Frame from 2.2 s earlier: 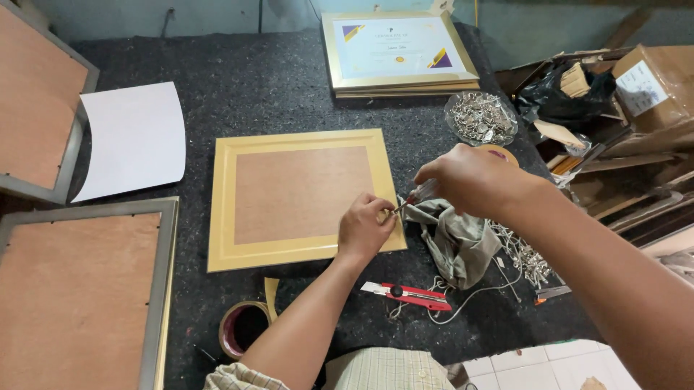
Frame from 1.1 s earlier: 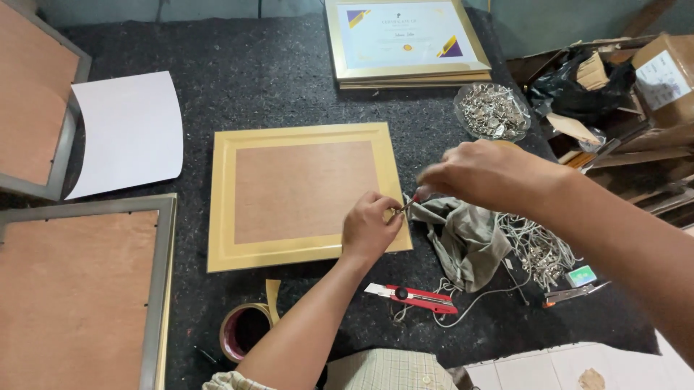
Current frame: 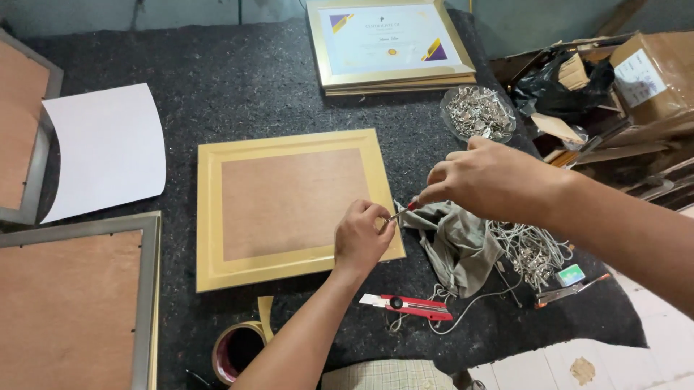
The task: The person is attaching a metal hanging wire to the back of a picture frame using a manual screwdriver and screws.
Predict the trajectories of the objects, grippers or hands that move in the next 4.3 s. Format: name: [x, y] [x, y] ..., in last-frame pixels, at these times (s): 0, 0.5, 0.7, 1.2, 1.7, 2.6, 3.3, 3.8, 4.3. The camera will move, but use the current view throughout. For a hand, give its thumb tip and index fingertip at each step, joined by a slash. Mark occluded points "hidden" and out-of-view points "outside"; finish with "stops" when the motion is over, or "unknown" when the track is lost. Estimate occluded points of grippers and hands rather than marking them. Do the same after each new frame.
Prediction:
screwdriver with clear and red handle: [414, 205] [416, 209] [409, 211] [418, 206] [413, 208] [416, 205] [418, 207] [428, 212] [423, 211]
right hand: [451, 193]/[425, 204] [424, 199]/[438, 196] [449, 204]/[418, 212] [427, 204]/[434, 198] [449, 200]/[420, 207] [427, 201]/[425, 192] [427, 204]/[433, 194] [442, 215]/[454, 205] [468, 202]/[440, 201]

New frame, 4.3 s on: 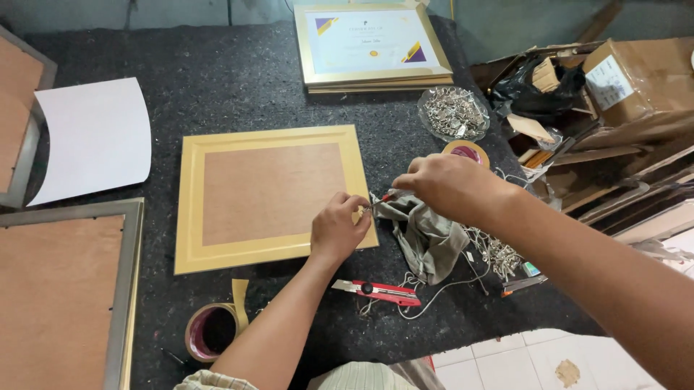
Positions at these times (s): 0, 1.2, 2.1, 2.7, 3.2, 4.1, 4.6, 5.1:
left hand: [368, 216]/[367, 208] [371, 218]/[361, 215] [371, 218]/[362, 215] [369, 221]/[366, 212] [369, 218]/[361, 214] [379, 251]/[369, 215] stops
right hand: [429, 188]/[405, 187] [411, 170]/[423, 189] [406, 194]/[398, 204] [409, 189]/[392, 203] [396, 185]/[396, 170] [406, 183]/[392, 193] [414, 176]/[393, 183] [388, 181]/[402, 171]

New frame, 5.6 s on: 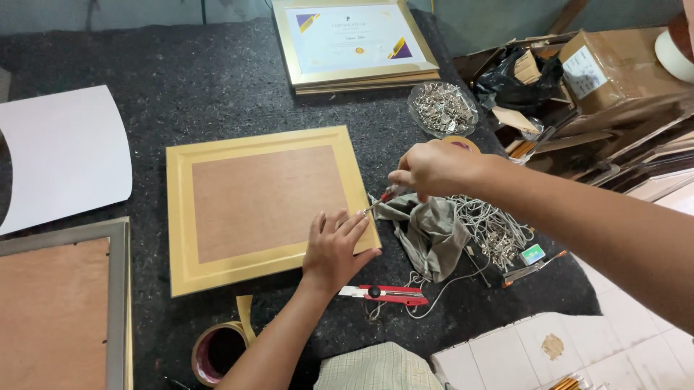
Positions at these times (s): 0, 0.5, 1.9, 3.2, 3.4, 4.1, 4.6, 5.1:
right hand: [390, 180]/[399, 187] [395, 174]/[400, 186] [389, 183]/[396, 173] [421, 191]/[399, 181] [399, 201]/[392, 203] [393, 168]/[402, 182] [394, 204]/[386, 205] [416, 196]/[397, 200]

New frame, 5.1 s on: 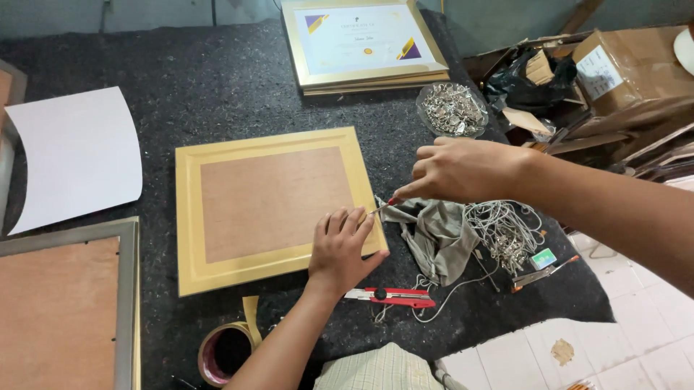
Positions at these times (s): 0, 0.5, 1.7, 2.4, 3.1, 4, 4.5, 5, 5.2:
right hand: [424, 196]/[404, 200] [439, 190]/[407, 191] [421, 199]/[406, 197] [402, 195]/[394, 200] [403, 166]/[413, 180] [406, 188]/[398, 194] [419, 178]/[397, 185] [413, 191]/[396, 184] [407, 199]/[398, 196]

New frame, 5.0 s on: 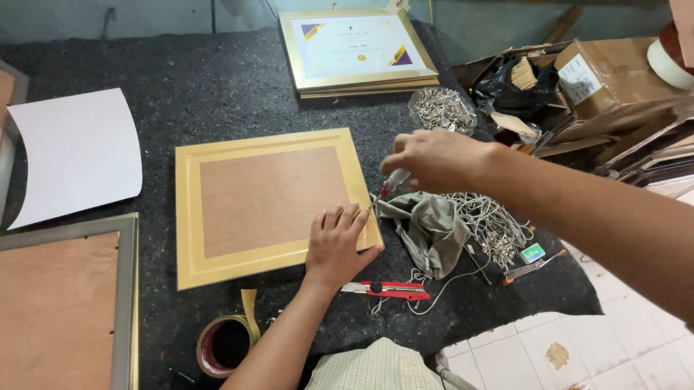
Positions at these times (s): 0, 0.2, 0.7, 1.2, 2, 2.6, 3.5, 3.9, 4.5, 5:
right hand: [407, 182]/[391, 177] [401, 191]/[393, 188] [419, 183]/[400, 186] [399, 178]/[387, 181] [404, 189]/[395, 187] [394, 185]/[398, 192] [417, 193]/[394, 178] [398, 174]/[416, 179] [392, 175]/[415, 181] [384, 188]/[387, 196]

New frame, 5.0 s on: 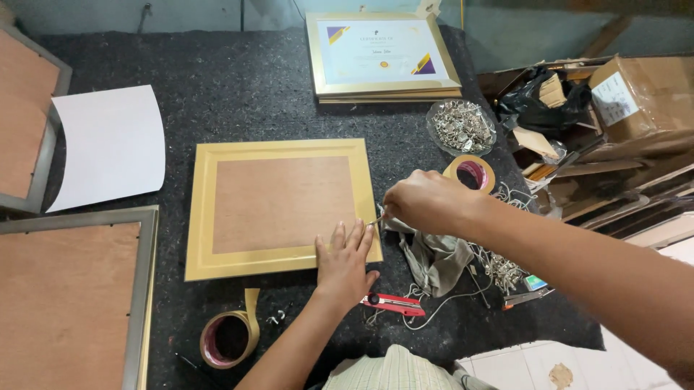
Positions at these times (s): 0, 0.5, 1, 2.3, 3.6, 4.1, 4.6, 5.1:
right hand: [390, 208]/[393, 214] [391, 211]/[395, 210] [409, 205]/[394, 213] [394, 211]/[402, 208] [403, 194]/[419, 196] [419, 207]/[403, 198] [417, 219]/[400, 213] [417, 212]/[405, 204]

